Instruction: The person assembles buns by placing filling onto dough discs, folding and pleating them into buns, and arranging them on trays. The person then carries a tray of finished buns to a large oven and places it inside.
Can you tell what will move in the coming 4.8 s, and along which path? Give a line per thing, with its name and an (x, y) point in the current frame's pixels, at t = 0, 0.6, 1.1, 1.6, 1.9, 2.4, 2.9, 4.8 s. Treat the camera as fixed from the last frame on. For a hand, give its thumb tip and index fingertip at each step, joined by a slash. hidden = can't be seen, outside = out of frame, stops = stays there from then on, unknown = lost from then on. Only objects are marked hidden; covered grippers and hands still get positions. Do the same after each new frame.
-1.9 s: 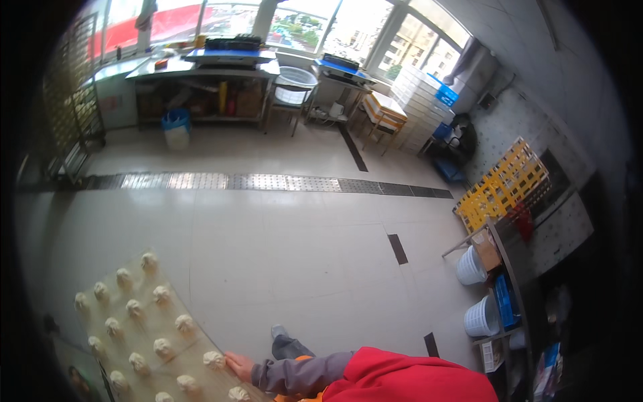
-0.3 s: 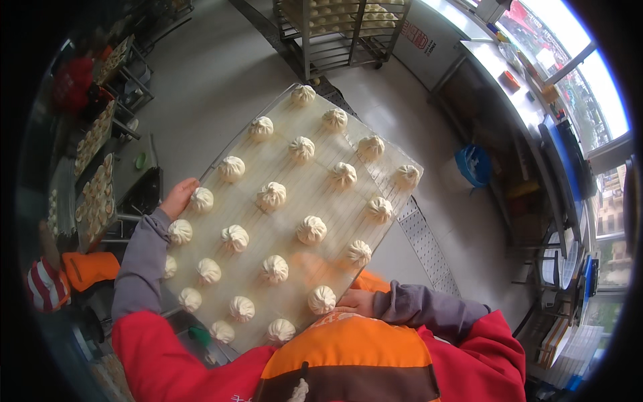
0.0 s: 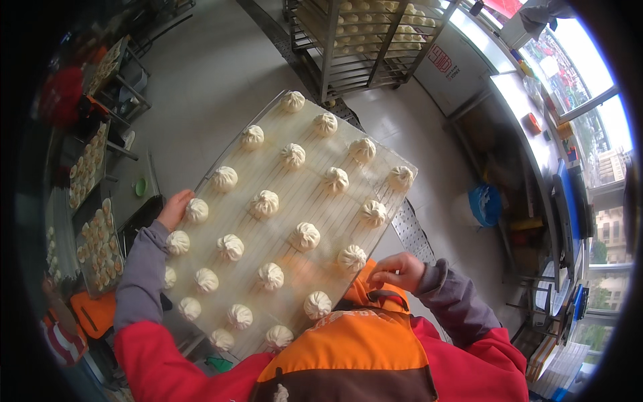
wire tray of pleated buns: (276, 221) (271, 164) (264, 75) (251, 17) outside outside outside outside
left hand: (191, 194)/(197, 193) (191, 159)/(195, 162) (193, 90)/(194, 94) (203, 30)/(203, 34) (220, 5)/(220, 8) outside outside outside
right hand: (372, 285)/(365, 282) (339, 180)/(337, 174) (296, 86)/(300, 83) (275, 15)/(281, 14) outside outside outside outside

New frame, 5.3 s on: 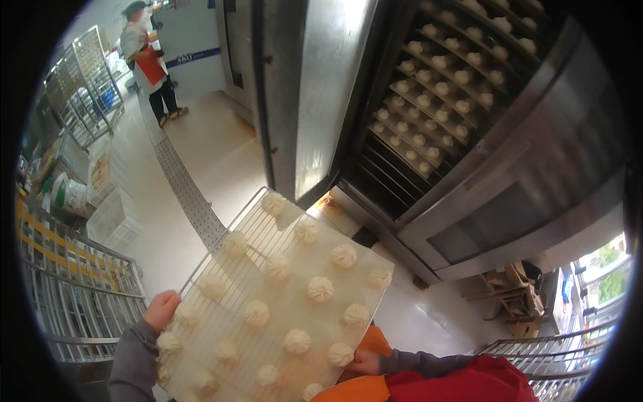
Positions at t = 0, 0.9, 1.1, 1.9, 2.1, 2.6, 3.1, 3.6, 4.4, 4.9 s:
wire tray of pleated buns: (276, 307) (351, 213) (358, 206) (370, 201) (371, 199) (367, 206) (379, 194) (392, 182) (410, 163) (414, 168)
left hand: (180, 296)/(179, 306) (301, 187)/(297, 195) (312, 177)/(309, 185) (343, 159)/(342, 165) (346, 155)/(345, 160) (300, 182)/(309, 187) (330, 192)/(347, 191) (351, 174)/(368, 173) (378, 149)/(386, 149) (360, 181)/(367, 187)
right hand: (342, 366)/(330, 360) (391, 255)/(385, 252) (396, 240)/(390, 238) (406, 230)/(397, 226) (400, 235)/(393, 233) (402, 233)/(395, 235) (415, 229)/(409, 233) (417, 222)/(416, 221) (433, 196)/(426, 192) (430, 194)/(424, 194)

